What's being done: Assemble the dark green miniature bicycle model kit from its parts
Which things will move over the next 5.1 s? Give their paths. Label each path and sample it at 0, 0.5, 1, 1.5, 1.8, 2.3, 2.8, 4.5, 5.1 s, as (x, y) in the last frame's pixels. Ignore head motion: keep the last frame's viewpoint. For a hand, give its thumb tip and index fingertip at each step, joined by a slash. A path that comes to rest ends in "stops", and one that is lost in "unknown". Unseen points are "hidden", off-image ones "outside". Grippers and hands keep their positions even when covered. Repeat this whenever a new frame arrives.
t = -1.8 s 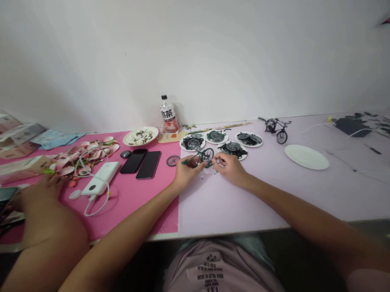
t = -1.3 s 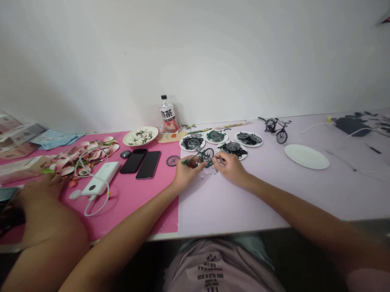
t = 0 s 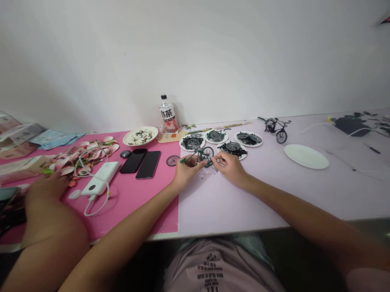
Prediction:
right hand: (213, 160)/(216, 163) (213, 160)/(216, 163) (212, 160)/(215, 163) (212, 161)/(214, 163) (212, 161)/(214, 163) (213, 159)/(212, 158) (213, 158)/(213, 158) (219, 153)/(217, 155) (219, 153)/(218, 154)

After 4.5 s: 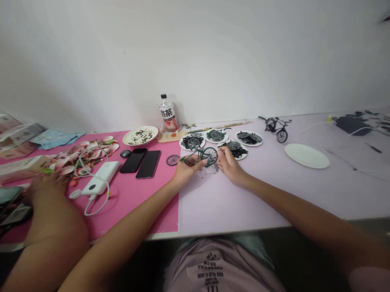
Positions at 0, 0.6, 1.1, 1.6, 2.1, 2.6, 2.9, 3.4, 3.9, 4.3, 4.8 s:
right hand: (219, 152)/(217, 155) (219, 152)/(218, 153) (215, 156)/(216, 157) (213, 158)/(215, 157) (212, 160)/(214, 159) (212, 161)/(213, 162) (212, 161)/(214, 163) (212, 162)/(214, 164) (213, 160)/(214, 160) (214, 158)/(215, 156) (215, 157)/(216, 161)

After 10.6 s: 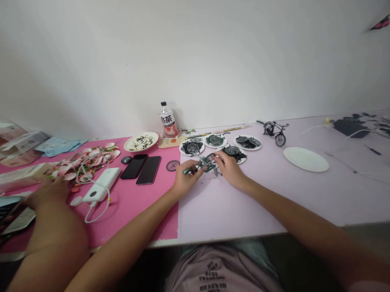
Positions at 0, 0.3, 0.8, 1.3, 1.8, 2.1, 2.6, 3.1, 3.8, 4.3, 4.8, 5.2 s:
right hand: (213, 158)/(212, 158) (213, 158)/(212, 159) (210, 163)/(213, 168) (209, 164)/(212, 168) (209, 164)/(211, 167) (209, 163)/(212, 168) (209, 164)/(212, 170) (210, 164)/(212, 166) (210, 162)/(213, 169) (210, 163)/(213, 170) (210, 163)/(213, 169) (210, 164)/(212, 166)

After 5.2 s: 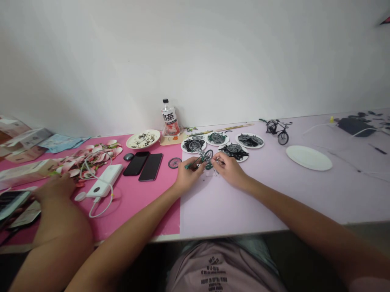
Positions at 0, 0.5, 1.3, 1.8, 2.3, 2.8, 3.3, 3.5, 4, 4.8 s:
dark green miniature bicycle frame with wheel: (204, 160) (204, 161) (213, 167) (210, 175) (210, 175) stops
left hand: (207, 163)/(202, 167) (207, 165)/(205, 167) (206, 178)/(212, 153) (215, 169)/(211, 164) (216, 169)/(210, 161) (216, 173)/(211, 164) stops
right hand: (212, 162)/(213, 163) (212, 160)/(214, 166) (216, 153)/(218, 159) (209, 162)/(215, 168) (212, 164)/(216, 168) (211, 171)/(215, 170) (212, 167)/(217, 170) (213, 166)/(219, 170) (213, 164)/(218, 170) (211, 170)/(218, 171)

